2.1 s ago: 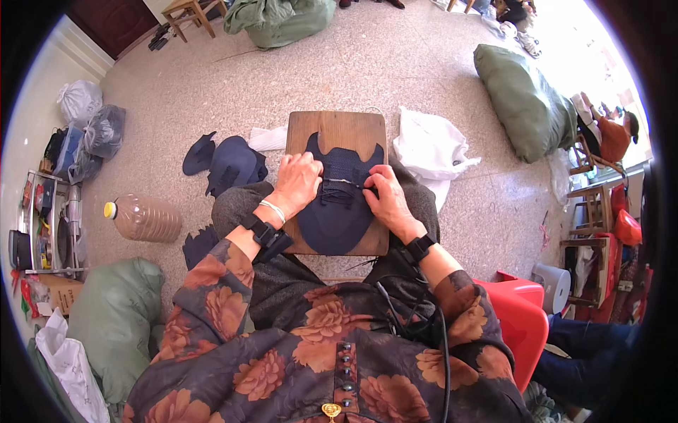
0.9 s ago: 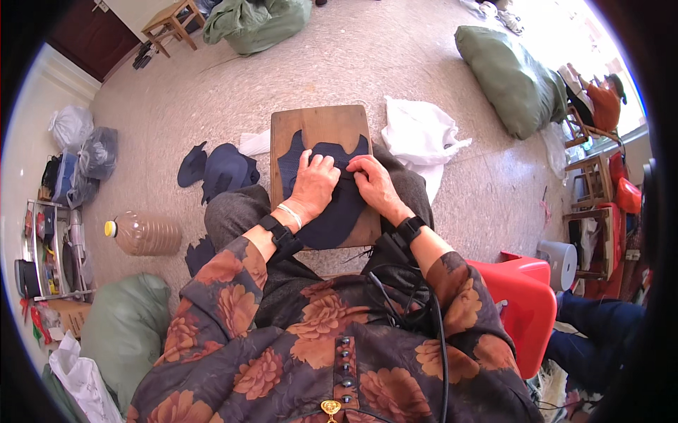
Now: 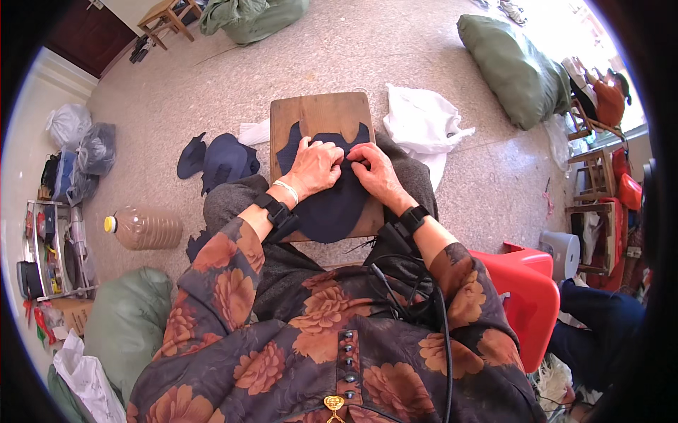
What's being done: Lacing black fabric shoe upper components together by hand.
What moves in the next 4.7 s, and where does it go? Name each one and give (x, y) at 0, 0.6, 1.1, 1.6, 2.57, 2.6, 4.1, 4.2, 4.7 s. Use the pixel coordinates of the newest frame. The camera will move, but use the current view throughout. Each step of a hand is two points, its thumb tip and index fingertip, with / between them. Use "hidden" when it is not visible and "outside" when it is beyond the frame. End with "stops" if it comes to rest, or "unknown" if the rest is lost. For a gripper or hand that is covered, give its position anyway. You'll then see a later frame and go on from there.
dark navy fabric shoe upper: (331, 195) (323, 183) (325, 183) (325, 183) (332, 186) stops
black shoelace: (343, 167) (320, 168) (325, 169) (323, 169) (332, 171) stops
left hand: (335, 168)/(336, 164) (274, 142)/(272, 140) (305, 158)/(303, 150) (309, 160)/(304, 160) (308, 158)/(311, 157) (308, 158)/(311, 157) (313, 155)/(311, 149) (316, 157)/(313, 150) (322, 159)/(317, 148)
right hand: (356, 165)/(352, 160) (354, 167)/(351, 161) (349, 152)/(346, 158) (341, 161)/(345, 163) (344, 148)/(348, 146) (351, 144)/(356, 143) (360, 158)/(360, 158) (363, 159)/(363, 157) (365, 161)/(365, 158)

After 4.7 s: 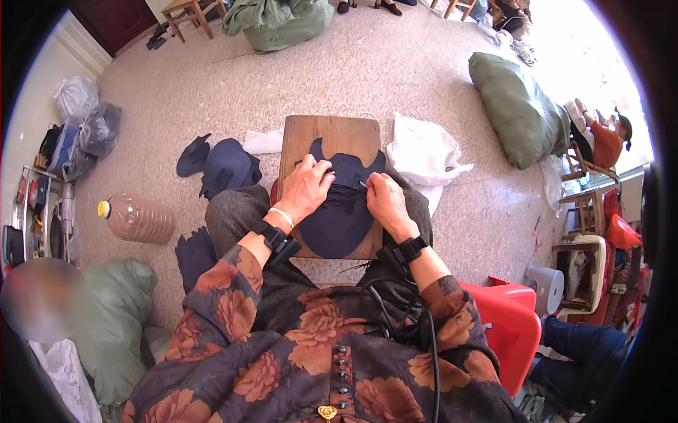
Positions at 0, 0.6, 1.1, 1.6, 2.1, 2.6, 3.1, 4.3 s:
left hand: (331, 179)/(327, 168) (340, 184)/(346, 175) (345, 175)/(345, 175) (324, 173)/(327, 172) (320, 167)/(319, 166) (352, 181)/(350, 179) (348, 180)/(346, 176) (350, 174)/(347, 174)
right hand: (371, 187)/(371, 184) (366, 180)/(365, 177) (369, 178)/(365, 172) (363, 182)/(361, 176) (372, 174)/(368, 171) (366, 184)/(368, 185) stops

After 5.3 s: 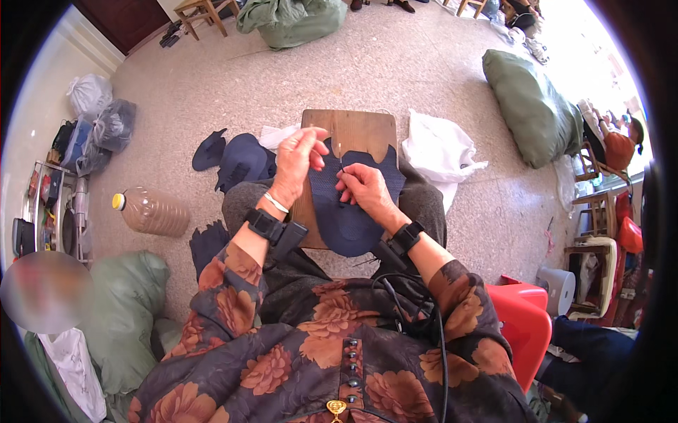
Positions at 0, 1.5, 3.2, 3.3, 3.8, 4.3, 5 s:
black shoelace: (339, 181) (346, 190) (337, 191) (336, 193) stops
left hand: (311, 130)/(325, 133) (345, 164)/(346, 163) (309, 177)/(309, 174) (308, 180)/(309, 178) (313, 177)/(314, 177) stops
right hand: (342, 176)/(339, 176) (353, 175)/(349, 184) (360, 186)/(354, 176) (353, 189)/(347, 178) (345, 198)/(343, 178) (346, 199)/(342, 178) (340, 197)/(337, 173)

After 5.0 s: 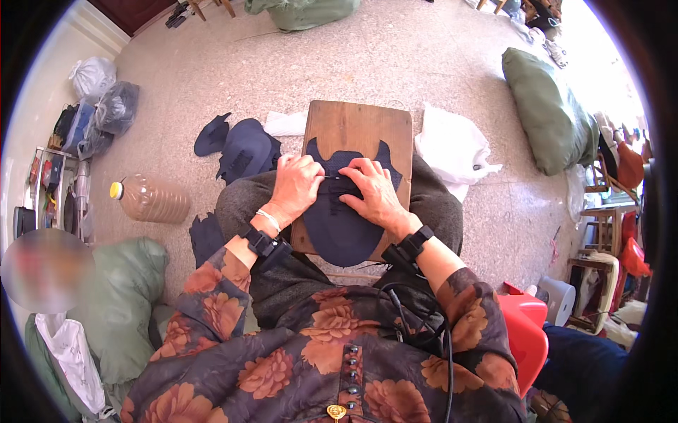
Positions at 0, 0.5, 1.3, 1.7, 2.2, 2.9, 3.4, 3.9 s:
black shoelace: (337, 194) (343, 190) (342, 191) (339, 195) (348, 192) (358, 196) stops
left hand: (322, 175)/(319, 176) (328, 175)/(326, 175) (318, 173)/(322, 167) (321, 178)/(326, 172) (318, 177)/(324, 171) (355, 178)/(360, 175) (349, 179)/(345, 180) (346, 179)/(344, 180)
right hand: (347, 199)/(345, 173) (358, 184)/(351, 171) (354, 180)/(357, 177) (344, 178)/(346, 176) (373, 187)/(376, 186) (384, 189)/(383, 183) (381, 194)/(379, 184) (380, 196)/(378, 183)

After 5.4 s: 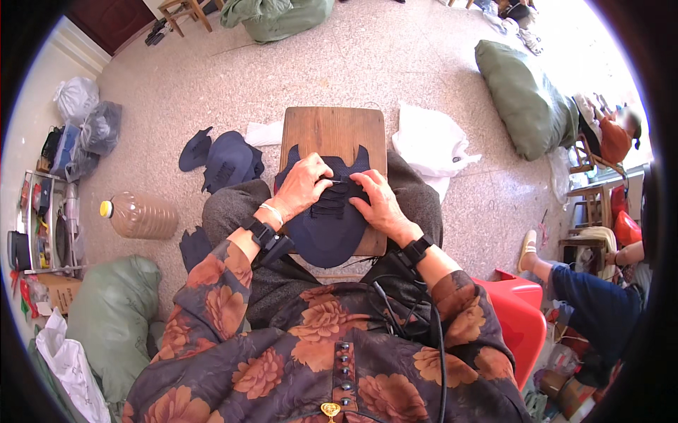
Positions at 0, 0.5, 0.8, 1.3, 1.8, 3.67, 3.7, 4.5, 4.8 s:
left hand: (330, 182)/(328, 181) (336, 182)/(332, 181) (331, 179)/(329, 177) (331, 182)/(329, 174) (333, 184)/(330, 181) (315, 186)/(314, 185) (319, 189)/(316, 187) stops
right hand: (352, 201)/(353, 178) (352, 201)/(350, 179) (357, 185)/(357, 175) (354, 187)/(356, 182) (378, 192)/(383, 192) (363, 190)/(362, 188) (364, 190)/(362, 188) (364, 192)/(362, 188) (360, 197)/(358, 192)

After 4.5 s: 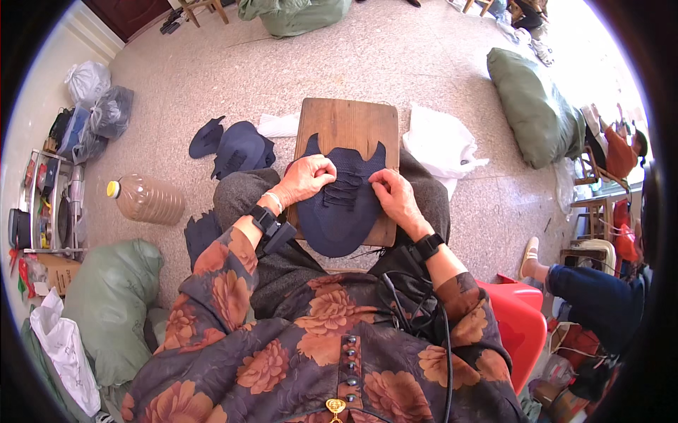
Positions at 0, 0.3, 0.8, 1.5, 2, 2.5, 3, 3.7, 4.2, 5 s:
black shoelace: (343, 188) (344, 187) (345, 188) (350, 189) (350, 188) (340, 189) (324, 189) (340, 188) stops
left hand: (333, 179)/(331, 177) (333, 181)/(330, 179) (337, 182)/(335, 179) (350, 176)/(346, 173) (350, 176)/(345, 174) (324, 178)/(320, 176) (321, 183)/(323, 174) (320, 186)/(320, 177) (328, 187)/(320, 183) (327, 207)/(322, 197)
right hand: (376, 184)/(374, 180) (372, 188)/(370, 184) (367, 184)/(371, 182) (367, 183)/(368, 182) (369, 181)/(368, 180) (367, 185)/(367, 183) (331, 186)/(331, 181) (368, 195)/(368, 192) (358, 200)/(357, 193) (365, 196)/(361, 192)

